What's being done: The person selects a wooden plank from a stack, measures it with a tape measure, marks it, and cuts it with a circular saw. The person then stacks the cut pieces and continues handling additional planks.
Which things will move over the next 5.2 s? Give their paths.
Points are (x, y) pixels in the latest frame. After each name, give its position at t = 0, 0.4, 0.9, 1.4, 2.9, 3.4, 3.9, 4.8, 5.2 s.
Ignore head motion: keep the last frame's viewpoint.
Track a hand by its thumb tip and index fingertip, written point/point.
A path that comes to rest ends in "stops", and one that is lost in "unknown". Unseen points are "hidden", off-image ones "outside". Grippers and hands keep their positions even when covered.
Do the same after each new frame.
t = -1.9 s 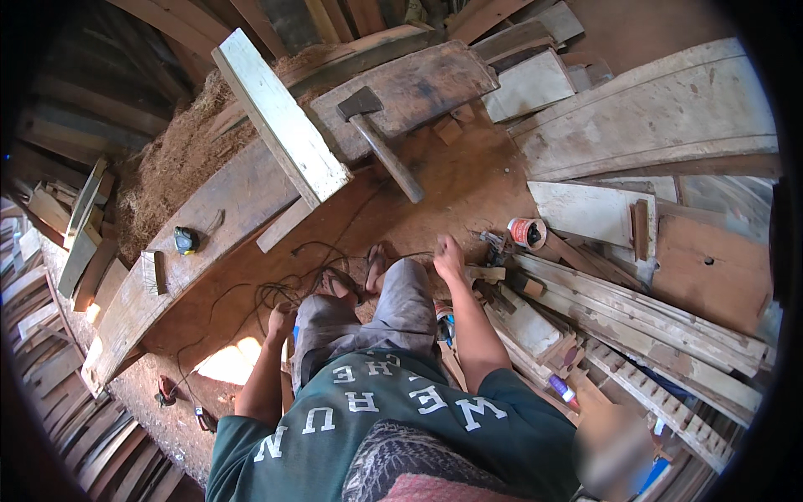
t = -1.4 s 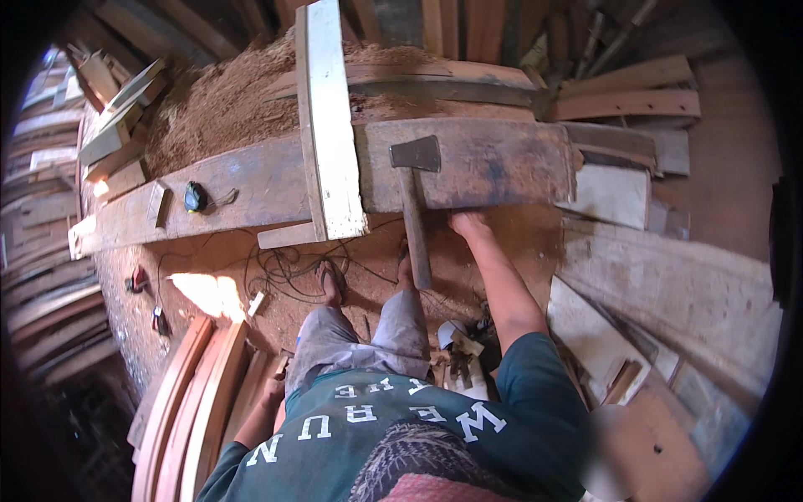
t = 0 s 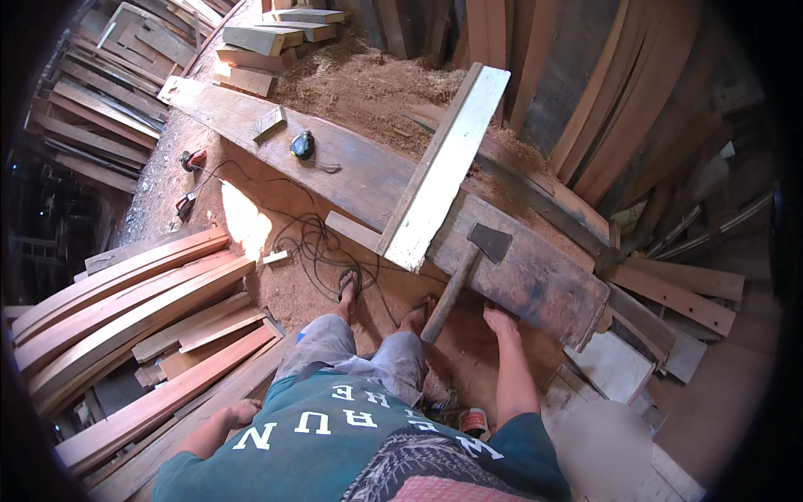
left hand: (272, 414)/(274, 412) (279, 440)/(286, 436) (285, 436)/(293, 432) (269, 392)/(272, 383) (174, 207)/(177, 207) unknown
right hand: (488, 297)/(498, 289) (491, 302)/(497, 302) (483, 350)/(492, 348) (416, 354)/(424, 353) (273, 123)/(281, 123) (65, 103)/(64, 101) (74, 86)/(76, 87) (185, 158)/(184, 159) (193, 157)/(191, 160)

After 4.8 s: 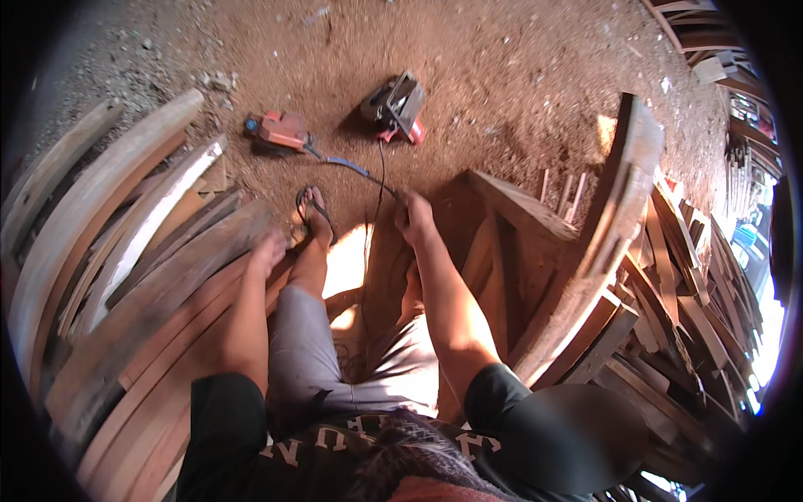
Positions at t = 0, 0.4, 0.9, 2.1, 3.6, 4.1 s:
orange electric sander with blue knob: (279, 132) (279, 132) (300, 173) (328, 228) (402, 213) (608, 416)
red and gray circular saw: (395, 108) (395, 108) (395, 108) (332, 105) stops
left hand: (277, 230)/(280, 230) (288, 136)/(281, 142) (299, 184)/(297, 180) (338, 260)/(333, 252) (319, 219)/(318, 221) (328, 322)/(318, 311)
right hand: (403, 188)/(401, 194) (405, 123)/(398, 132) (395, 158)/(394, 162) (331, 122)/(338, 126) (386, 239)/(395, 233) (536, 363)/(538, 357)

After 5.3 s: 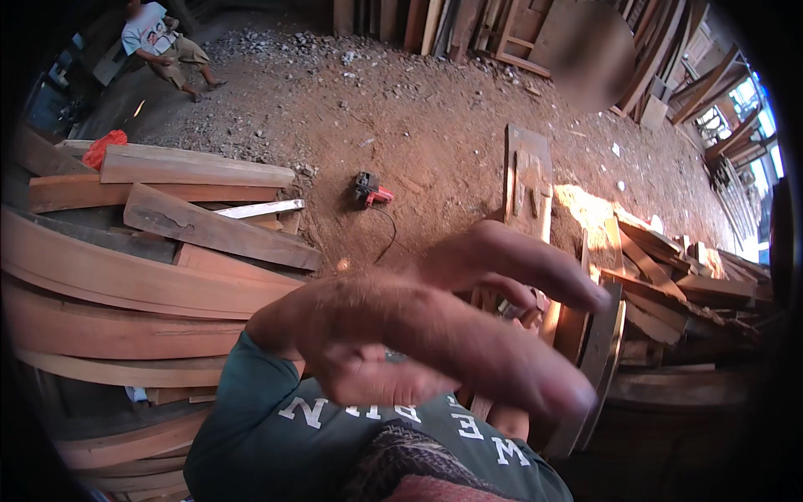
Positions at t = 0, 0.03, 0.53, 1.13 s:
orange electric sander with blue knob: (524, 305) (528, 306) (577, 317) (514, 303)
left hand: (476, 401)/(583, 383) (487, 422)/(596, 411) (551, 322)/(570, 285) (519, 307)/(504, 300)
right hand: (516, 317)/(522, 312) (514, 316)/(521, 312) (533, 364)/(532, 360) (527, 384)/(526, 380)

